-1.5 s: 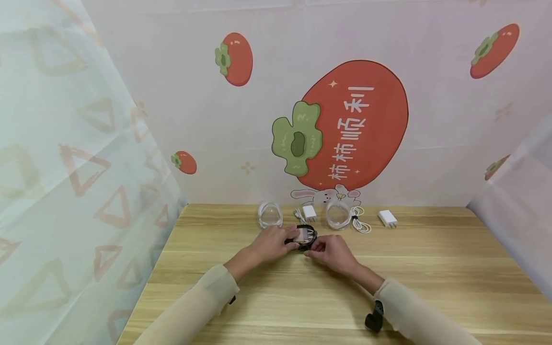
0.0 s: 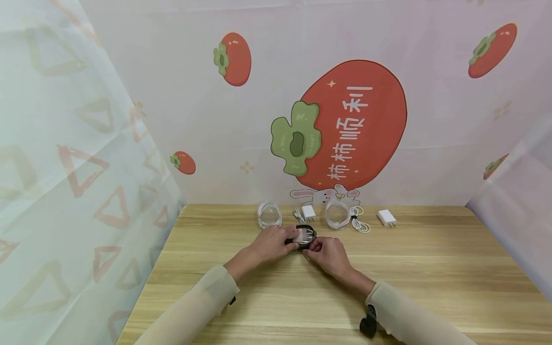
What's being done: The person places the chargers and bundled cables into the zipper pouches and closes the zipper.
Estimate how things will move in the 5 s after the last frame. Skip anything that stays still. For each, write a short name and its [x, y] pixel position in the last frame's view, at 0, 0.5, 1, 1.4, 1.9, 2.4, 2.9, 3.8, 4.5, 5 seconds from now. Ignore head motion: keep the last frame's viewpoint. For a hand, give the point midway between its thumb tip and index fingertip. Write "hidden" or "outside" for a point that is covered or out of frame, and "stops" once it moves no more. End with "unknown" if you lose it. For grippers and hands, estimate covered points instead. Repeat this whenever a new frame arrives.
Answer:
right hand: [307, 254] [311, 255] [311, 253] [316, 252] [321, 242] [321, 248] [317, 253] [313, 256] [317, 249] [317, 242]

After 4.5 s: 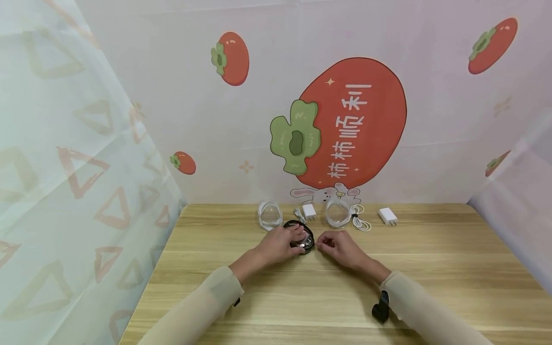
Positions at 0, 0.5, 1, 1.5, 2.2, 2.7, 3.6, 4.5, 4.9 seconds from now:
black zipper pouch with clear window: [298, 237] [298, 237] [296, 237] [296, 236] [296, 236] [297, 237] [297, 241] [294, 247] [295, 246]
left hand: [306, 244] [304, 245] [301, 245] [306, 243] [306, 241] [306, 242] [304, 246] [299, 254] [304, 246]

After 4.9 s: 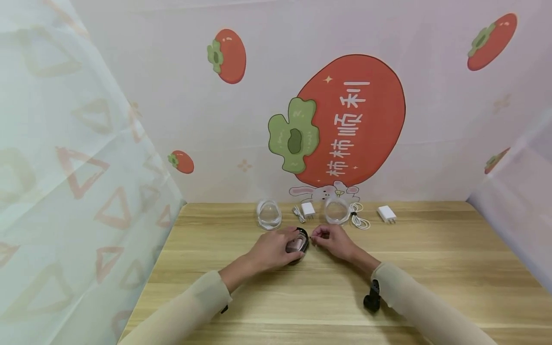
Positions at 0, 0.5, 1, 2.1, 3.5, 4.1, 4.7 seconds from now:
left hand: [302, 245] [305, 245] [304, 246] [302, 248] [296, 250] [290, 247] [296, 241]

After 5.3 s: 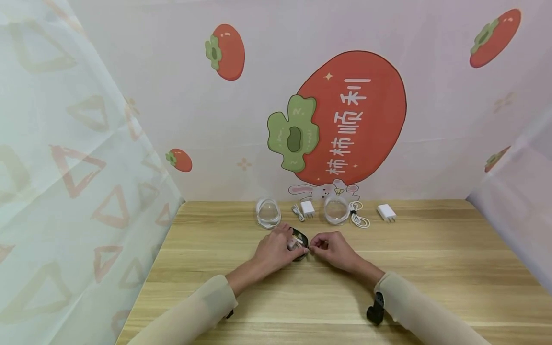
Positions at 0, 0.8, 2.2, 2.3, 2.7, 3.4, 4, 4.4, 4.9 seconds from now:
black zipper pouch with clear window: [295, 243] [295, 244] [293, 250] [293, 251] [292, 256] stops
left hand: [299, 241] [299, 243] [299, 250] [298, 251] [298, 257] [298, 264] [285, 226] [279, 212] [279, 209]
right hand: [311, 251] [312, 246] [310, 254] [311, 255] [314, 249] [314, 229] [308, 219] [303, 216] [300, 215]

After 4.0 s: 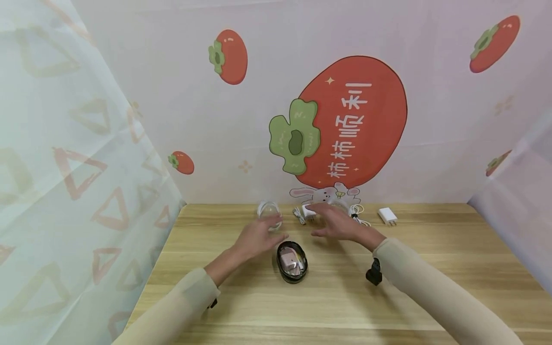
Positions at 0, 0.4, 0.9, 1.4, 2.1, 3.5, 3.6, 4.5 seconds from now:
small bundled white cable: [299, 216] [299, 216] [299, 216] [299, 216] [299, 216] [297, 214] [295, 213] [286, 214]
left hand: [286, 228] [280, 214] [280, 211] [283, 211] [281, 211] [278, 208] [278, 208] [275, 212]
right hand: [309, 221] [304, 218] [301, 218] [299, 217] [297, 216] [295, 213] [293, 213] [283, 212]

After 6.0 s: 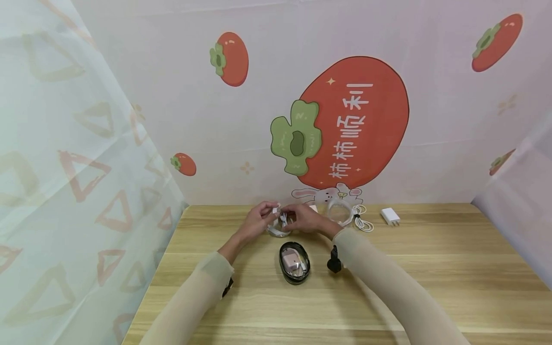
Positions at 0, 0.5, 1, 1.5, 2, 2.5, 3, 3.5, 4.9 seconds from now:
right hand: [280, 223] [281, 223] [284, 222] [282, 222] [282, 221] [286, 218] [299, 214] [308, 213] [310, 215]

